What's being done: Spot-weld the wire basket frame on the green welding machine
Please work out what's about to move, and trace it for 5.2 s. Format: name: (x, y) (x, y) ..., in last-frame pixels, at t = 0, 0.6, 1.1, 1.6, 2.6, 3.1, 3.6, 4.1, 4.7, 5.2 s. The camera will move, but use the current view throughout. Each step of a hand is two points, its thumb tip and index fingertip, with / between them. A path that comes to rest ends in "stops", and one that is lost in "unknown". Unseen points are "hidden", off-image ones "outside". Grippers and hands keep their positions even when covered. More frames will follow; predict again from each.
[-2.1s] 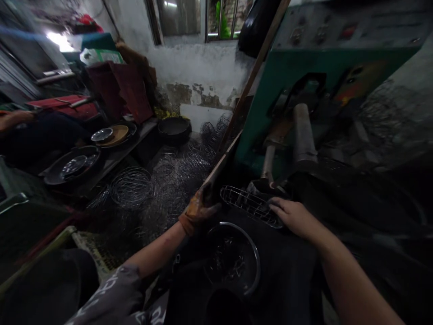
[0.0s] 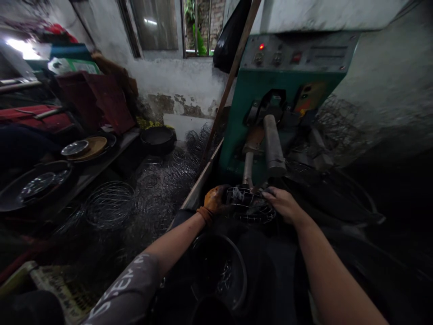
left hand: (233, 205)/(229, 187) (233, 204)/(230, 182) (224, 211)/(215, 187) (226, 204)/(220, 192) (230, 202)/(227, 185) (232, 203)/(229, 184) (232, 203)/(231, 185) (236, 203)/(234, 182) (226, 204)/(224, 188) (230, 203)/(228, 188)
right hand: (261, 192)/(259, 195) (263, 190)/(260, 191) (265, 189)/(262, 194) (265, 190)/(266, 192) (272, 203)/(273, 206) (273, 204)/(274, 205) unknown

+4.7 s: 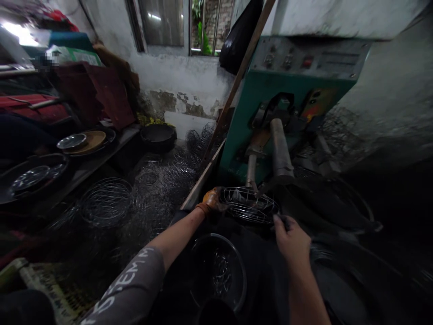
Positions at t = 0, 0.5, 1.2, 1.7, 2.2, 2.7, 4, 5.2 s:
left hand: (227, 205)/(226, 189) (232, 204)/(230, 189) (236, 204)/(234, 189) (240, 206)/(239, 185) unknown
right hand: (275, 216)/(273, 218) (265, 229)/(264, 230) (261, 228)/(259, 229) (263, 231)/(260, 232) (252, 201)/(253, 203) (267, 205)/(267, 209) (272, 206)/(270, 207) (275, 214)/(271, 217)

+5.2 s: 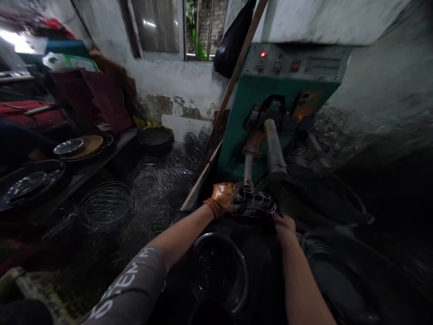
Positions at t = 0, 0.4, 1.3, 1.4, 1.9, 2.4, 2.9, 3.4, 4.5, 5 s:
left hand: (241, 206)/(240, 185) (224, 208)/(220, 185) (228, 202)/(228, 186) (228, 202)/(228, 186) (235, 203)/(234, 183) (228, 205)/(224, 187) (238, 208)/(235, 185) (239, 206)/(235, 184) (246, 207)/(242, 188) (249, 204)/(245, 183)
right hand: (273, 212)/(269, 215) (257, 205)/(256, 205) (258, 202)/(257, 204) (258, 201)/(258, 204) (264, 202)/(263, 203) (266, 203)/(263, 204) (272, 208)/(268, 210) (271, 207)/(267, 209) (269, 206)/(265, 211) (260, 207)/(257, 206)

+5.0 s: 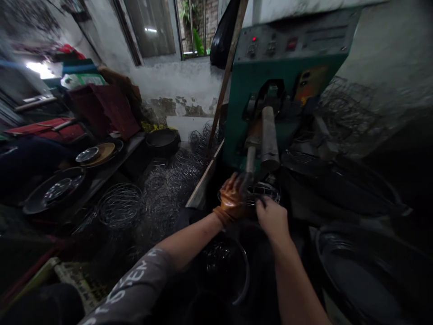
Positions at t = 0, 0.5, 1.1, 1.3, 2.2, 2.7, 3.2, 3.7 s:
right hand: (262, 201)/(260, 201) (245, 195)/(247, 197) (262, 196)/(262, 198) (264, 195)/(264, 198) (272, 199)/(269, 200) (275, 201)/(272, 204) (276, 202)/(273, 207) (253, 198)/(254, 197)

